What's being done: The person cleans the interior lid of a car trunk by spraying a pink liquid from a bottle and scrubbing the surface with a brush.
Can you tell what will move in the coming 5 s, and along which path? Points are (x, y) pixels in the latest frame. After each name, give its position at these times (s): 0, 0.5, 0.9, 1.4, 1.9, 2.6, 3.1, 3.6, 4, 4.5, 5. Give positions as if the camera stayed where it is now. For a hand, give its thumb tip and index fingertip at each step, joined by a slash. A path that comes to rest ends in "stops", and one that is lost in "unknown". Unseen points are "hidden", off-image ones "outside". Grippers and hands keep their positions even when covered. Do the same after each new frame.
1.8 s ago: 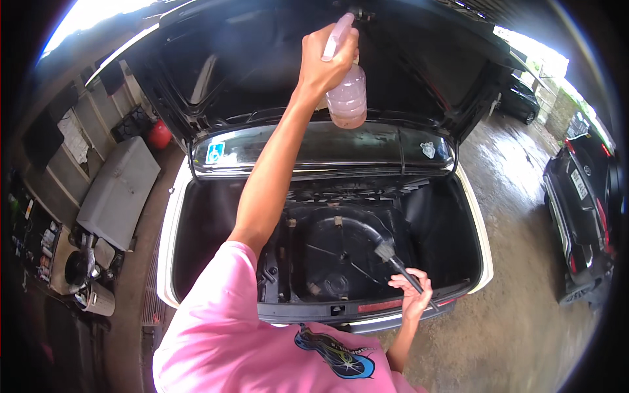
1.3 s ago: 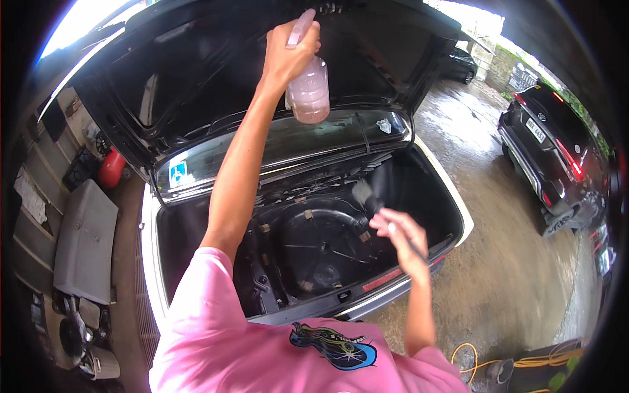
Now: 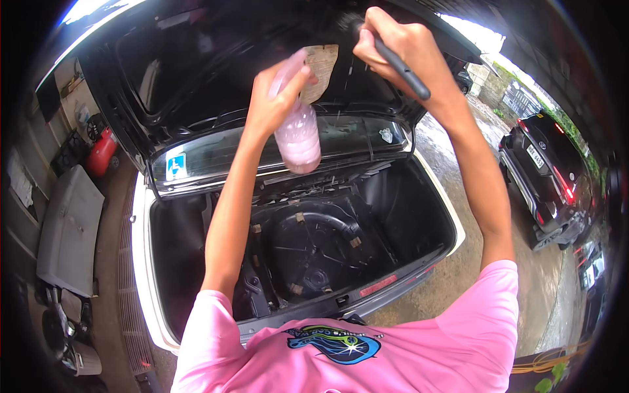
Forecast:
pink spray bottle: (296, 126) (289, 230) (282, 240) (274, 247) (284, 246) (296, 251) (300, 248) (303, 245) (347, 108) (364, 84) (316, 175)
black detailing brush: (385, 52) (349, 61) (362, 61) (377, 65) (381, 73) (393, 72) (403, 64) (404, 77) (408, 85) (429, 108) (384, 75)
left hand: (311, 66)/(307, 53) (287, 184)/(293, 176) (277, 193)/(284, 190) (268, 206)/(270, 196) (276, 205)/(280, 199) (293, 209)/(296, 210) (297, 208)/(298, 209) (302, 201)/(303, 201) (372, 59)/(356, 66) (371, 38)/(359, 46) (314, 124)/(303, 112)
right hand: (366, 31)/(377, 30) (338, 52)/(347, 45) (347, 43)/(355, 39) (366, 48)/(369, 46) (376, 55)/(376, 55) (388, 54)/(384, 53) (401, 44)/(395, 41) (399, 55)/(391, 51) (406, 65)/(398, 65) (433, 95)/(423, 94) (376, 57)/(379, 55)

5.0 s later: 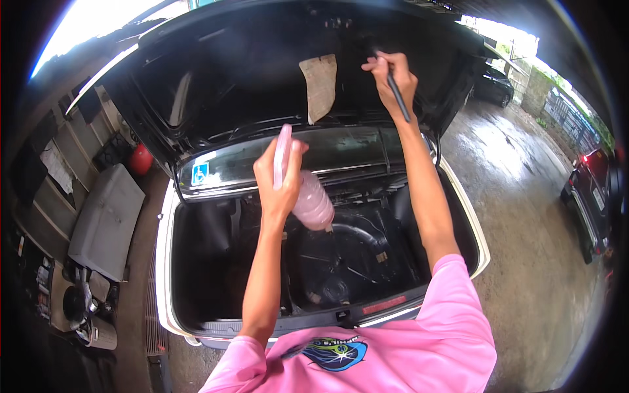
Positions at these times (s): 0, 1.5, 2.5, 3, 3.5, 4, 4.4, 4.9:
pink spray bottle: (307, 193) (284, 249) (266, 249) (273, 248) (269, 249) (273, 254) (270, 250) (277, 253)
black detailing brush: (389, 79) (331, 47) (321, 78) (319, 73) (314, 75) (328, 71) (338, 73) (363, 86)
left hand: (301, 139)/(296, 126) (283, 205)/(292, 201) (261, 205)/(273, 204) (267, 205)/(279, 203) (265, 207)/(276, 206) (267, 210)/(278, 207) (265, 209)/(276, 207) (274, 211)/(283, 200)
right hand: (377, 58)/(381, 55) (314, 25)/(325, 27) (309, 47)/(313, 47) (312, 60)/(314, 57) (310, 50)/(311, 47) (309, 44)/(318, 41) (332, 52)/(338, 51) (347, 55)/(356, 59)

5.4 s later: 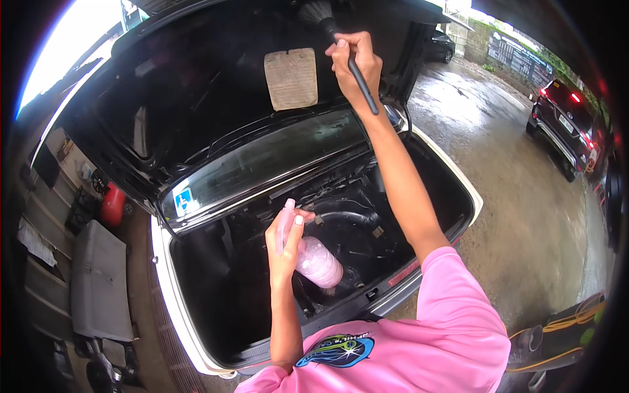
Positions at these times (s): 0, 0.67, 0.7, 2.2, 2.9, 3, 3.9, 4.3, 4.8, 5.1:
pink spray bottle: (313, 255) (339, 257) (343, 254) (353, 156) (374, 208) (373, 210) (374, 218) stops
black detailing brush: (348, 59) (387, 258) (390, 257) (409, 90) (370, 57) (363, 51) (372, 53) (360, 43) (376, 38) (371, 38)
left hand: (299, 213)/(302, 205) (331, 215)/(332, 212) (335, 213)/(334, 211) (334, 107)/(317, 96) (346, 170)/(340, 167) (347, 172)/(342, 171) (352, 175)/(337, 168) (353, 179)/(345, 177) (351, 176)/(339, 170) (351, 182)/(341, 177)
right hand: (337, 37)/(341, 35) (391, 233)/(375, 236) (394, 238)/(377, 241) (412, 75)/(389, 82) (362, 39)/(340, 40) (363, 33)/(339, 34) (371, 31)/(346, 32) (360, 23)/(340, 28) (369, 19)/(348, 23) (367, 15)/(348, 19)

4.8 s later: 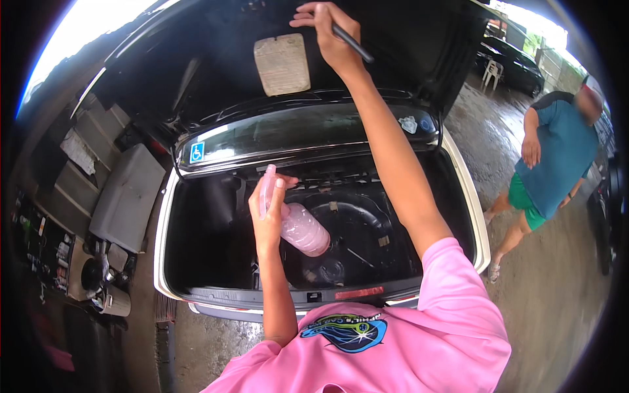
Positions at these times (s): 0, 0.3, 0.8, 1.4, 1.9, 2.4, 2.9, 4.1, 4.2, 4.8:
pink spray bottle: (298, 223) (296, 228) (298, 231) (298, 235) (306, 233) (309, 239) (257, 249) (247, 241) (248, 238) (309, 232)
black detailing brush: (333, 28) (315, 28) (324, 15) (305, 18) (359, 29) outside (289, 1) (389, 82) (364, 148) (376, 287)
left hand: (280, 178)/(282, 169) (277, 184)/(281, 176) (280, 183)/(286, 182) (281, 184)/(288, 183) (289, 186)/(295, 185) (300, 197)/(303, 196) (255, 210)/(264, 209) (251, 205)/(260, 204) (252, 203)/(260, 202) (297, 183)/(315, 176)
right hand: (314, 6)/(299, 14) (297, 3)/(284, 11) outside outside/(281, 0) (330, 3)/(321, 3) outside/(242, 3) outside (383, 65)/(380, 61) (360, 135)/(356, 131) (397, 286)/(375, 276)

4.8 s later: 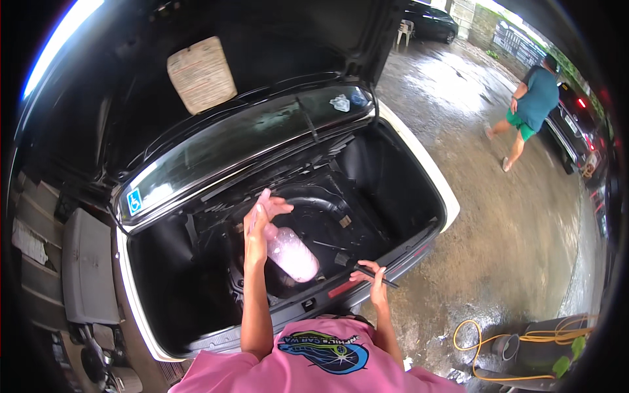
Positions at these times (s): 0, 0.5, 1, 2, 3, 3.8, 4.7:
pink spray bottle: (286, 248) (288, 169) (285, 58) (373, 34) (403, 42) (310, 266) (319, 266)
black detailing brush: (366, 271) (392, 228) (376, 253) (415, 217) (390, 234) (392, 28) (368, 26)
left hand: (257, 202)/(271, 186) (263, 105)/(273, 106) outside outside outside (279, 234)/(285, 228) (304, 229)/(309, 229)
right hand: (386, 264)/(359, 260) (409, 215)/(384, 218) (389, 236)/(366, 244) (422, 199)/(406, 214) (397, 216)/(378, 232) (395, 4)/(393, 5) outside

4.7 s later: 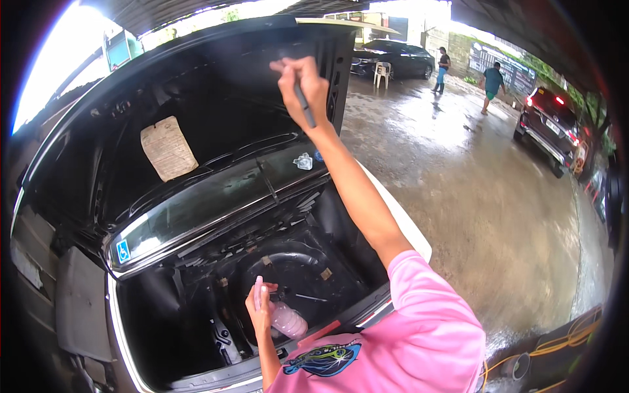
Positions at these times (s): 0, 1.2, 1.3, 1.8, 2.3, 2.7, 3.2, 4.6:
pink spray bottle: (281, 315) (268, 321) (270, 320) (268, 323) (270, 324) (265, 324) (273, 327) (275, 329)
black detailing brush: (298, 90) (280, 98) (254, 107) (270, 95) (262, 105) (276, 101) (304, 88) (301, 87)
left hand: (264, 281)/(271, 281) (252, 297)/(251, 288) (253, 299)/(255, 288) (252, 304)/(255, 292) (250, 305)/(253, 294) (249, 306)/(250, 294) (261, 303)/(264, 300) (266, 309)/(270, 308)
right hand: (303, 58)/(306, 59) (255, 70)/(259, 69) (245, 75)/(250, 74) (253, 73)/(256, 73) (242, 78)/(245, 79) (269, 73)/(269, 73) (293, 62)/(293, 63) (298, 60)/(300, 61)

